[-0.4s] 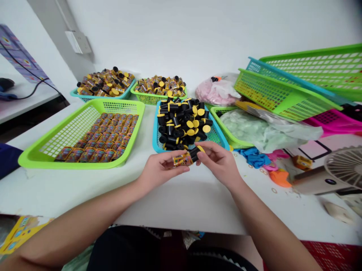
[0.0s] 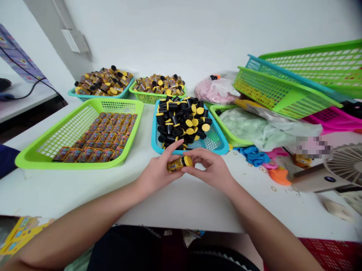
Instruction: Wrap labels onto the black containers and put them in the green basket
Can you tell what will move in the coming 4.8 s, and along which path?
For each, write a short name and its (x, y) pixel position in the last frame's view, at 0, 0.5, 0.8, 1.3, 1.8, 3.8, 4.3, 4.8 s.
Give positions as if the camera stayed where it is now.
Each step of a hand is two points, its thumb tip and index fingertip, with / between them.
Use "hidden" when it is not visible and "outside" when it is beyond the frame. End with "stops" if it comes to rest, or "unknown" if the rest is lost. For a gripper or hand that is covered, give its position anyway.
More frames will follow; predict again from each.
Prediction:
black container with yellow lid: (181, 163) (176, 160) (182, 165) (177, 169) (174, 176) hidden hidden hidden
yellow printed label sleeve: (176, 164) (174, 163) (181, 168) (176, 173) hidden hidden hidden hidden
left hand: (183, 171)/(182, 142) (188, 166)/(168, 132) (193, 176)/(173, 137) (192, 181)/(177, 142) (190, 189)/(185, 143) unknown
right hand: (183, 169)/(183, 157) (178, 176)/(178, 155) (182, 176)/(181, 161) (176, 182)/(175, 168) (175, 194)/(171, 179) (208, 148)/(204, 138) (203, 148)/(197, 138) (211, 151)/(211, 137)

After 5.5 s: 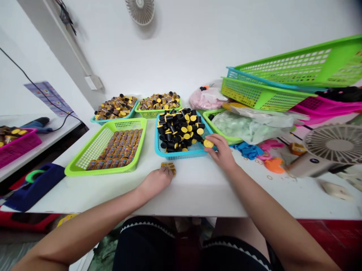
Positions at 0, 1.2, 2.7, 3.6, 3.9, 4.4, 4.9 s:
black container with yellow lid: (210, 144) (191, 153) (178, 163) (159, 152) (121, 138) hidden hidden
black container with yellow lid: hidden hidden hidden hidden hidden (189, 136) (200, 136)
yellow printed label sleeve: (168, 169) (180, 164) (175, 164) (158, 155) hidden hidden hidden
yellow printed label sleeve: hidden hidden hidden (169, 179) (169, 179) (169, 179) (169, 203)
left hand: (165, 175)/(169, 177) (178, 160)/(180, 173) (182, 168)/(174, 143) (164, 155)/(162, 145) (129, 141)/(124, 139) (126, 147)/(126, 142) (164, 219)/(176, 201)
right hand: (205, 149)/(205, 138) (195, 151)/(190, 145) (188, 154)/(191, 165) (173, 156)/(175, 142) (181, 150)/(181, 146) (191, 142)/(188, 138) (200, 140)/(199, 131)

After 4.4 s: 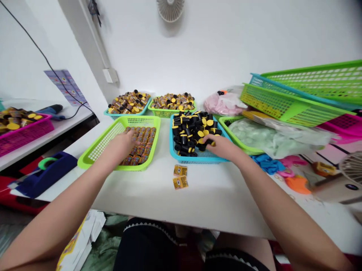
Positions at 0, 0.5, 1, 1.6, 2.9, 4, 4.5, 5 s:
black container with yellow lid: (206, 141) (221, 142) (220, 149) (214, 158) (198, 168) (177, 155) (125, 149) hidden
yellow printed label sleeve: (180, 182) (180, 209) (202, 166) (197, 169) (191, 171) (174, 157) hidden hidden
left hand: (141, 144)/(140, 139) (175, 227)/(191, 210) (210, 172)/(207, 164) (201, 162)/(198, 172) (199, 177)/(200, 151) (182, 161)/(180, 157) (130, 145)/(128, 144) (174, 171)/(181, 170)
right hand: (207, 147)/(204, 143) (220, 147)/(221, 137) (217, 152)/(217, 142) (218, 158)/(215, 152) (204, 173)/(204, 166) (207, 152)/(205, 146) (193, 157)/(196, 157) (218, 146)/(225, 137)

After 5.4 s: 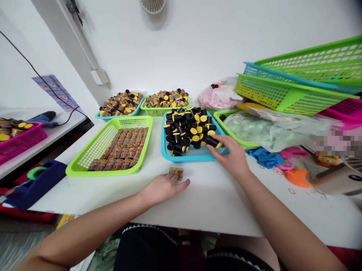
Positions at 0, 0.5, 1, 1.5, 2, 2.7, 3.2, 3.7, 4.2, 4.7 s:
black container with yellow lid: (213, 142) (205, 147) (200, 161) (190, 171) (195, 177) (186, 168) (103, 144) (108, 155) hidden hidden
black container with yellow lid: hidden hidden hidden hidden hidden hidden (184, 141) (211, 140) (215, 136) (209, 143)
yellow printed label sleeve: (176, 174) (191, 181) (194, 172) (186, 173) (191, 178) (186, 170) hidden hidden hidden hidden
yellow printed label sleeve: hidden hidden hidden hidden hidden hidden (174, 177) (174, 177) (173, 175) (184, 178)
left hand: (173, 183)/(186, 181) (194, 183)/(198, 182) (189, 173)/(189, 151) (193, 178)/(178, 143) (194, 185)/(180, 146) (191, 179)/(189, 151) (112, 147)/(109, 145) (112, 152)/(113, 149) (173, 186)/(183, 180) (185, 178)/(196, 180)
right hand: (210, 146)/(212, 137) (204, 153)/(207, 143) (205, 159)/(200, 155) (198, 178)/(192, 164) (201, 178)/(189, 170) (187, 181)/(185, 166) (182, 146)/(181, 138) (200, 140)/(206, 135) (213, 139)/(211, 127) (203, 147)/(205, 138)

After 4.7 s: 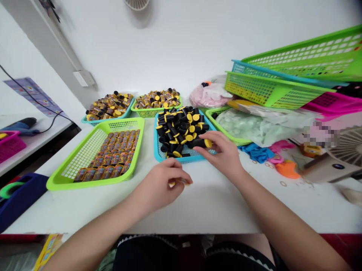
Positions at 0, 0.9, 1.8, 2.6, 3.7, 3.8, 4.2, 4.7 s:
black container with yellow lid: (203, 143) (191, 160) (180, 170) (174, 169) (86, 160) (88, 160) hidden hidden
yellow printed label sleeve: (179, 182) (183, 169) (174, 173) (171, 172) hidden hidden hidden hidden
left hand: (180, 182)/(191, 183) (177, 173)/(175, 148) (186, 176)/(157, 143) (182, 174)/(155, 145) (93, 160)/(92, 158) (94, 158)/(92, 156) (166, 188)/(177, 181) (163, 192)/(182, 184)
right hand: (197, 148)/(198, 138) (195, 155)/(189, 149) (183, 176)/(186, 165) (175, 174)/(174, 167) (206, 139)/(209, 132) (210, 138)/(212, 130) (211, 140)/(212, 132) (210, 142)/(211, 130)

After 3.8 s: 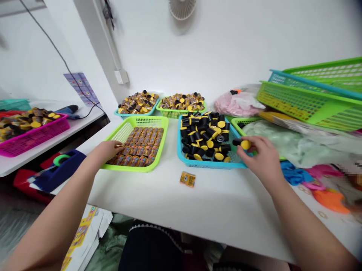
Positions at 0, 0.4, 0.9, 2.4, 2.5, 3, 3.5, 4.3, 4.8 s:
black container with yellow lid: (242, 144) (240, 145) (239, 146) (213, 171) (207, 175) (203, 177) (203, 172) (196, 186) (184, 168)
yellow printed label sleeve: (188, 179) (192, 179) (187, 180) (196, 175) (197, 177) (199, 179) (199, 175) (193, 187) hidden
left hand: (123, 146)/(121, 144) (185, 187)/(196, 183) (183, 190)/(202, 186) (206, 179)/(200, 146) (209, 183)/(199, 146) (206, 184)/(207, 155) (214, 179)/(188, 142) (202, 206)/(206, 160) (188, 176)/(182, 158)
right hand: (237, 146)/(240, 139) (238, 148)/(241, 140) (238, 150)/(241, 137) (216, 176)/(214, 166) (214, 182)/(210, 169) (208, 173)/(213, 180) (204, 181)/(204, 168) (198, 201)/(199, 191) (192, 180)/(188, 165)

